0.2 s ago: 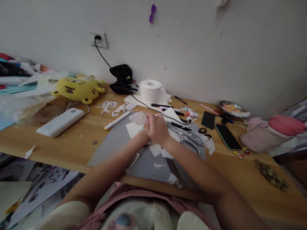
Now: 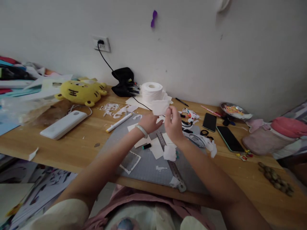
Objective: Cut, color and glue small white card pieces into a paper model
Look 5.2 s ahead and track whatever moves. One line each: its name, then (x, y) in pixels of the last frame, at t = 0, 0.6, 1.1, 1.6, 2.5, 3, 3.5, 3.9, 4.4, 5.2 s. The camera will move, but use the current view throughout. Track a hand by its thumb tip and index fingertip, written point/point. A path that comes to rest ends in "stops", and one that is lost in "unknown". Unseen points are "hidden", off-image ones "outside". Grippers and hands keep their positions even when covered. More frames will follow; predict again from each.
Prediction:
thin white tissue piece: (160, 107) (160, 101) (164, 96) (168, 88) (177, 82) (176, 85) (184, 89) (177, 108) (168, 132) (172, 142)
right hand: (168, 110)/(164, 111) (156, 121)/(152, 123) (150, 122)/(150, 117) (159, 116)/(155, 106) (158, 120)/(159, 108) (158, 118)/(156, 113) unknown

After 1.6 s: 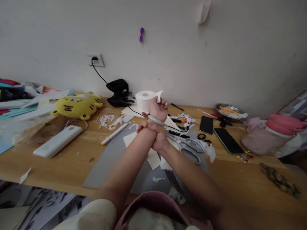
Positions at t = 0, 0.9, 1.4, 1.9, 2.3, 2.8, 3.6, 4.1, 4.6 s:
thin white tissue piece: (159, 96) (167, 89) (166, 93) (175, 95) (170, 115) (163, 140) (168, 149) stops
left hand: (158, 97)/(159, 98) (165, 89)/(165, 93) (164, 94)/(163, 97) (174, 98)/(173, 101) (169, 125)/(168, 127) (165, 139)/(161, 138) (163, 145)/(163, 143) (163, 145)/(161, 143) (161, 147)/(161, 144)
right hand: (150, 125)/(146, 115) (148, 129)/(150, 117) (148, 127)/(148, 122) unknown

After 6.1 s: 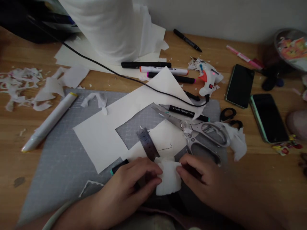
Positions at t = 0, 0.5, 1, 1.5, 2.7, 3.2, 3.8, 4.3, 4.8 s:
thin white tissue piece: (168, 176) (166, 173) (166, 170) (166, 167) (165, 165) (165, 164) (167, 164) (166, 163) (166, 166)
left hand: (155, 178)/(162, 178) (154, 174)/(161, 176) (157, 179)/(163, 177) (161, 201)/(164, 186) (160, 182)/(169, 177) (163, 181)/(169, 176) (157, 181)/(162, 167) (156, 182)/(163, 173) (156, 180)/(163, 172)
right hand: (178, 169)/(184, 177) (177, 166)/(185, 177) (178, 168)/(188, 181) (180, 180)/(173, 187) (174, 176)/(171, 183) (181, 186)/(170, 175) (178, 182)/(171, 179) (177, 176)/(167, 165) (176, 173)/(168, 167)

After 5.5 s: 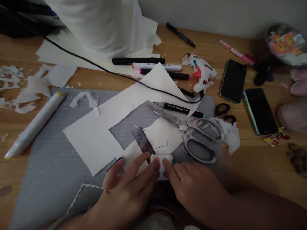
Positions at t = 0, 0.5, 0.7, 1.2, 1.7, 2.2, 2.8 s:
left hand: (148, 180)/(158, 171) (148, 179)/(160, 170) (151, 182)/(161, 171) (154, 190)/(161, 173) (156, 187)/(166, 173) (156, 193)/(168, 172) (160, 194)/(167, 172)
right hand: (173, 171)/(166, 164) (172, 173)/(165, 164) (172, 174)/(165, 165) (173, 180)/(164, 165) (166, 187)/(161, 175) (166, 188)/(161, 177) (165, 187)/(163, 178)

